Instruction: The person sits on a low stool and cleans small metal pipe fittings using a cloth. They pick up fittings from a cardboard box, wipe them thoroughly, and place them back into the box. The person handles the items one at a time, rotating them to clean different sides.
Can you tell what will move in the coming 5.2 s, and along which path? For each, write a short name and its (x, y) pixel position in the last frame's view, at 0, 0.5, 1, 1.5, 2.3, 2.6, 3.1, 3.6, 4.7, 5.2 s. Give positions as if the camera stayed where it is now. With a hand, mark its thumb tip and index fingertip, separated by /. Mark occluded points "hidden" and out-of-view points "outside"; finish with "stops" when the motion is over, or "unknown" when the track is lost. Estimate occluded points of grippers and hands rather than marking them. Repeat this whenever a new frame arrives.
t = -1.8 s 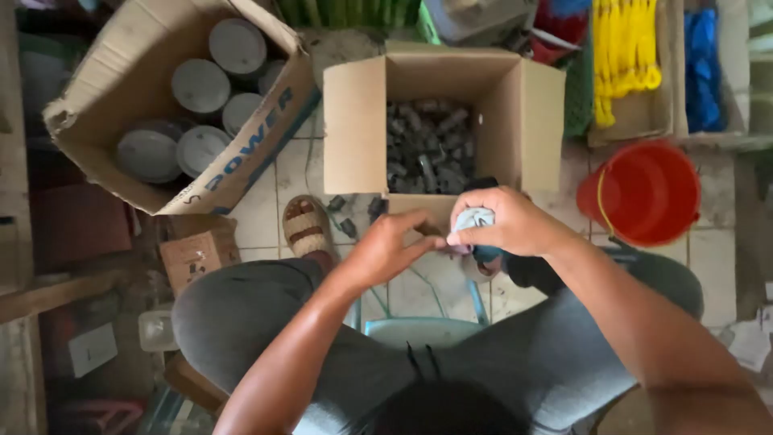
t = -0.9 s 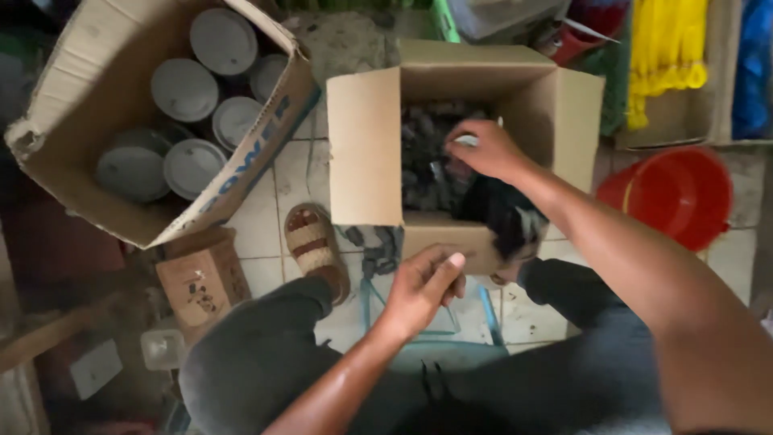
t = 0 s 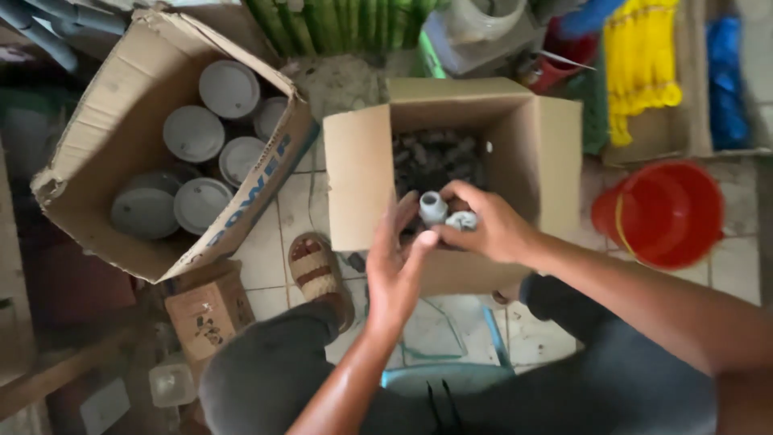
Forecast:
multicolored cleaning cloth: (460, 225) (557, 239) (501, 235) (505, 245) (504, 254) (514, 231) (517, 250) (483, 270) (540, 256) (564, 267)
gray pipe fitting: (432, 208) (458, 235) (435, 211) (481, 234) (454, 262) (456, 237) (474, 246) hidden (478, 241) (484, 245)
left hand: (432, 233)/(397, 194) (447, 230)/(455, 218) (415, 214)/(404, 204) (471, 241)/(466, 227) (449, 234)/(460, 247) (430, 233)/(447, 253) (465, 246)/(480, 267) (438, 239)/(458, 257) (479, 262)/(458, 243) (470, 268)/(458, 241)
right hand: (430, 237)/(435, 200) (576, 233)/(575, 202) (522, 231)/(532, 200) (521, 240)/(513, 218) (501, 282)/(474, 271) (524, 236)/(526, 220) (495, 264)/(517, 234) (483, 282)/(466, 272) (523, 260)/(531, 241) (580, 248)/(571, 208)

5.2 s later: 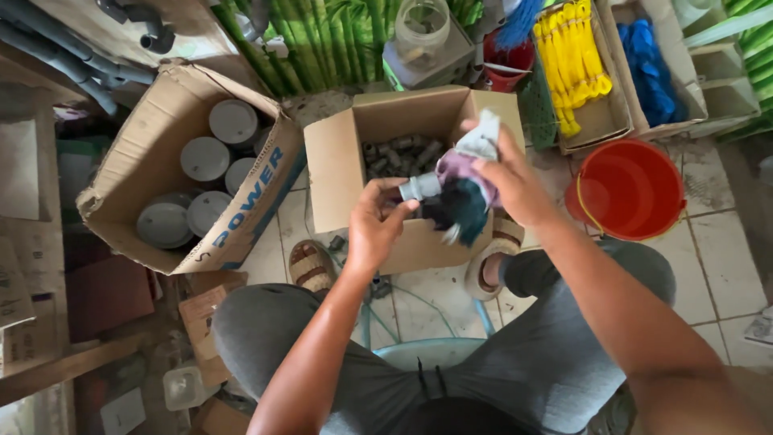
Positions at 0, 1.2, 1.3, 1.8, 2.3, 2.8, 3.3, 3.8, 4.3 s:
multicolored cleaning cloth: (467, 179) (453, 166) (453, 161) (437, 189) (440, 185) (461, 172) (436, 212) (446, 205) (439, 192)
gray pipe fitting: (420, 187) (384, 166) (380, 164) (367, 158) (371, 157) (393, 170) (409, 199) (407, 203) (399, 195)
left hand: (411, 206)/(401, 188) (369, 176)/(381, 179) (364, 173)/(378, 176) (351, 171)/(363, 176) (354, 171)/(365, 178) (375, 180)/(381, 187) (392, 197)/(393, 198) (390, 198)/(402, 195) (380, 185)/(391, 196)
right hand: (472, 158)/(465, 132) (476, 143)/(473, 150) (475, 132)/(472, 140) (428, 197)/(433, 184) (477, 130)/(423, 156) (458, 144)/(467, 145) (426, 219)/(441, 228) (434, 181)/(439, 208) (432, 202)/(435, 177)

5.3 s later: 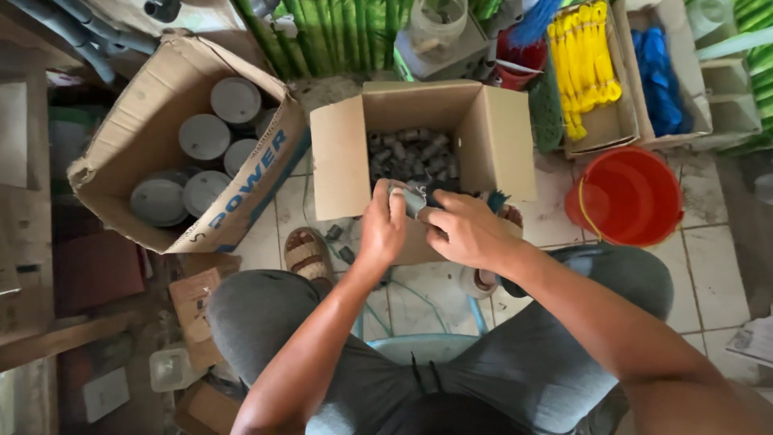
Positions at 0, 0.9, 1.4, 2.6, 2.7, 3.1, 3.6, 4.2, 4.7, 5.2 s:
multicolored cleaning cloth: (432, 199) (448, 191) (449, 240) (439, 224) (445, 225) (472, 185) (433, 184) (447, 193) (453, 214) (475, 197)
gray pipe fitting: (411, 201) (426, 189) (430, 192) (419, 186) (420, 183) (403, 173) (413, 188) (423, 185) (421, 205) (428, 195)
left hand: (401, 189)/(395, 180) (400, 187)/(418, 200) (427, 201)/(421, 186) (420, 196)/(413, 183) (421, 190)/(415, 175) (402, 184)/(399, 170) (408, 189)/(421, 165) (408, 187)/(424, 186) (418, 207)/(419, 196) (431, 211)/(424, 184)
right hand: (430, 225)/(438, 228) (436, 204)/(448, 202) (435, 195)/(455, 211) (427, 198)/(432, 207) (429, 200)/(435, 207) (491, 150)/(476, 159) (446, 196)/(429, 193) (453, 189)/(445, 175) (447, 222)/(442, 212) (485, 161)/(486, 172)

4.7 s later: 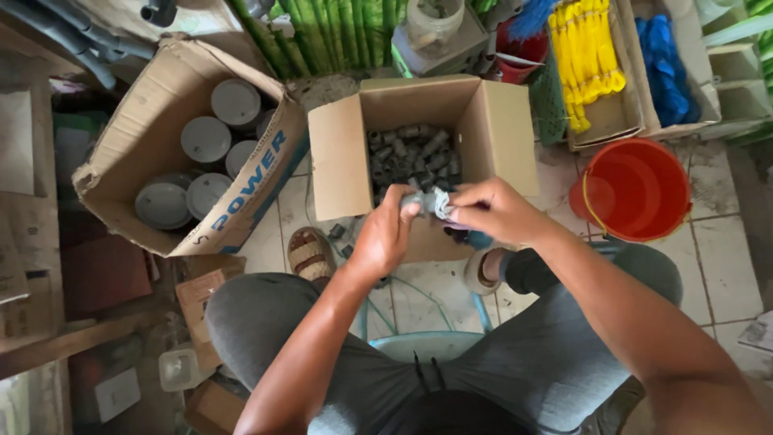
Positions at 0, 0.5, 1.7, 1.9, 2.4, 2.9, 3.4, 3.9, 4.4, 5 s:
multicolored cleaning cloth: (449, 211) (471, 194) (465, 191) (438, 191) (378, 212) (370, 230) (400, 218) (443, 174) (450, 172) (438, 187)
gray pipe fitting: (417, 203) (423, 194) (451, 158) (425, 161) (358, 191) (347, 231) (385, 199) (443, 125) (447, 128) (419, 161)
thin blue strand: hidden hidden hidden hidden hidden hidden (370, 151) (387, 163) (390, 163) (387, 183)
left hand: (413, 206)/(415, 194) (427, 209)/(419, 182) (325, 186)/(339, 169) (314, 205)/(329, 181) (304, 194)/(324, 197) (311, 188)/(325, 188) (380, 217)/(381, 200) (356, 198)/(367, 197) (353, 202)/(365, 200) (366, 204)/(370, 204)
right hand: (443, 220)/(438, 210) (480, 157)/(482, 169) (462, 155)/(454, 139) (437, 153)/(427, 141) (360, 187)/(352, 172) (343, 232)/(338, 223) (382, 190)/(374, 187) (460, 117)/(453, 104) (467, 113)/(468, 112) (428, 149)/(431, 146)

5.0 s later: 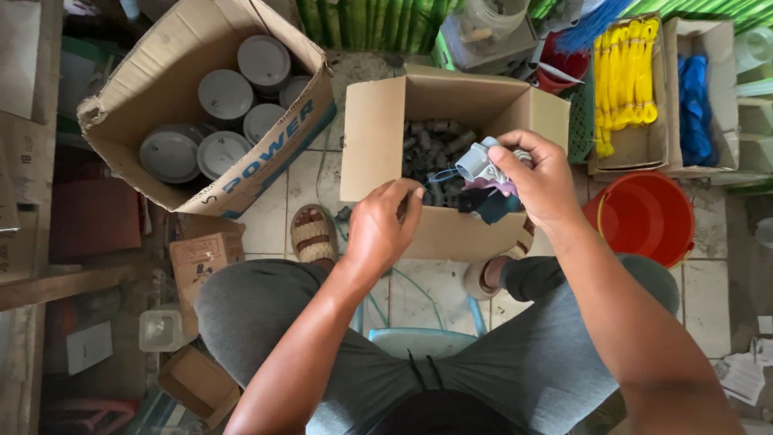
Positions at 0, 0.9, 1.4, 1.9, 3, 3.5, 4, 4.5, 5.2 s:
multicolored cleaning cloth: (493, 190) (483, 210) (452, 223) (455, 198) (472, 183) (461, 196) (437, 185) (476, 204) (489, 184)
gray pipe fitting: (477, 160) (458, 174) (419, 230) hidden hidden hidden hidden hidden hidden
thin blue strand: (442, 176) (418, 172) hidden hidden hidden hidden hidden hidden hidden
left hand: (419, 194)/(420, 194) (391, 188)/(402, 198) (365, 203)/(372, 167) (436, 230)/(437, 210) (404, 182)/(417, 195) (335, 154)/(337, 133) (362, 142)/(329, 119) (444, 189)/(438, 176) (450, 181)/(447, 182)
right hand: (492, 149)/(492, 146) (473, 184)/(475, 178) (427, 245)/(431, 235) (433, 216)/(444, 209) (459, 183)/(465, 156) (444, 174)/(443, 172) (421, 167)/(417, 170) (461, 193)/(462, 183) (492, 194)/(487, 175)

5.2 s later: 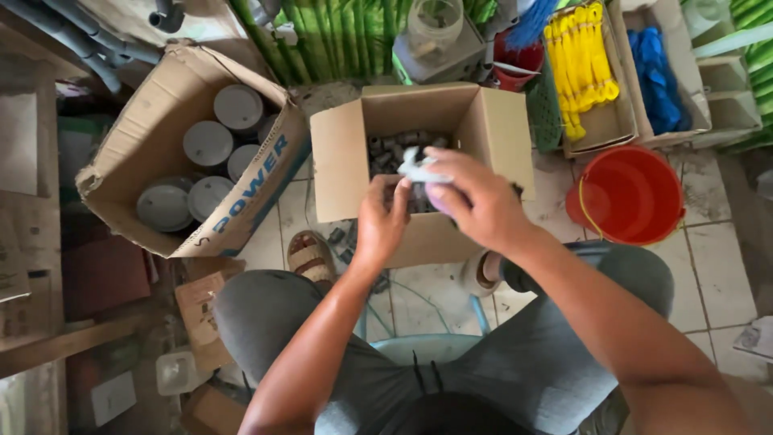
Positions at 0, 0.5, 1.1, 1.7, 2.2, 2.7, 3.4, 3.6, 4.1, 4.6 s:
multicolored cleaning cloth: (428, 178) (403, 180) (453, 203) (403, 198) (403, 195) (394, 192) (420, 171) (409, 169) (401, 208) (372, 192)
gray pipe fitting: (411, 187) (417, 191) (426, 196) (396, 206) hidden hidden (377, 201) (380, 195) (385, 204) hidden
left hand: (406, 182)/(406, 184) (409, 192)/(402, 187) (411, 197)/(410, 183) (385, 190)/(397, 207) (386, 189)/(395, 201) (369, 181)/(381, 200) (355, 184)/(379, 182) (357, 176)/(381, 187) (364, 184)/(380, 193) (385, 208)/(373, 196)
right hand: (432, 187)/(424, 170) (420, 191)/(408, 181) (418, 214)/(416, 180) (402, 218)/(387, 195) (395, 210)/(389, 190) (409, 225)/(396, 224) (430, 161)/(430, 142) (416, 171)/(413, 154) (403, 188)/(395, 195) (396, 217)/(387, 222)

